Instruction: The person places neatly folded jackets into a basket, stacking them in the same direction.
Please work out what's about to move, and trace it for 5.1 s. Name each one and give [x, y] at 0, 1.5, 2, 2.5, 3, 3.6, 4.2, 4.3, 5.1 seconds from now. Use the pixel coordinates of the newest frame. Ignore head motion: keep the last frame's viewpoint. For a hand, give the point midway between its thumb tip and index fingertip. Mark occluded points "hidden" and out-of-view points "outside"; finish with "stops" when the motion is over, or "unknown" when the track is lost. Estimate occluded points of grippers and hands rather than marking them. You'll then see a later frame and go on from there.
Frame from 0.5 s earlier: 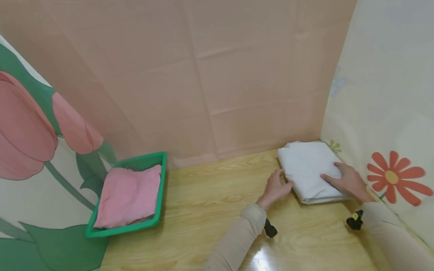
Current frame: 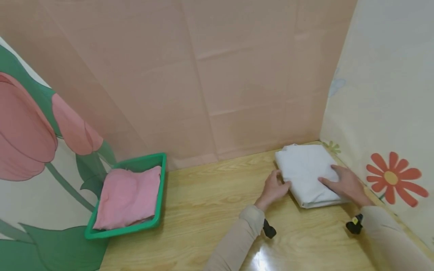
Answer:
folded white jacket: [311, 175] [309, 181] [309, 181] [307, 180] [299, 180] [284, 179] [266, 181] [262, 181] [237, 180]
left hand: [294, 177] [298, 183] [297, 183] [294, 182] [286, 179] [270, 178] [252, 176] [248, 176] [223, 175]
right hand: [335, 172] [335, 174] [333, 173] [332, 171] [323, 171] [308, 171] [290, 172] [286, 172] [263, 170]

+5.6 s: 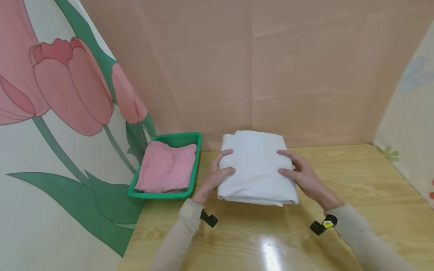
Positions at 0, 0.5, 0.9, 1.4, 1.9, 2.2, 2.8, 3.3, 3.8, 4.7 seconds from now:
folded white jacket: [256, 167] [237, 162] [222, 159] [205, 157] [191, 158] [186, 157] [172, 157] [168, 158] [167, 161] [171, 166]
left hand: [242, 160] [223, 156] [209, 153] [191, 151] [179, 152] [174, 152] [161, 151] [155, 152] [156, 156] [159, 162]
right hand: [286, 160] [268, 155] [253, 152] [234, 150] [222, 152] [217, 152] [203, 152] [197, 154] [197, 158] [197, 166]

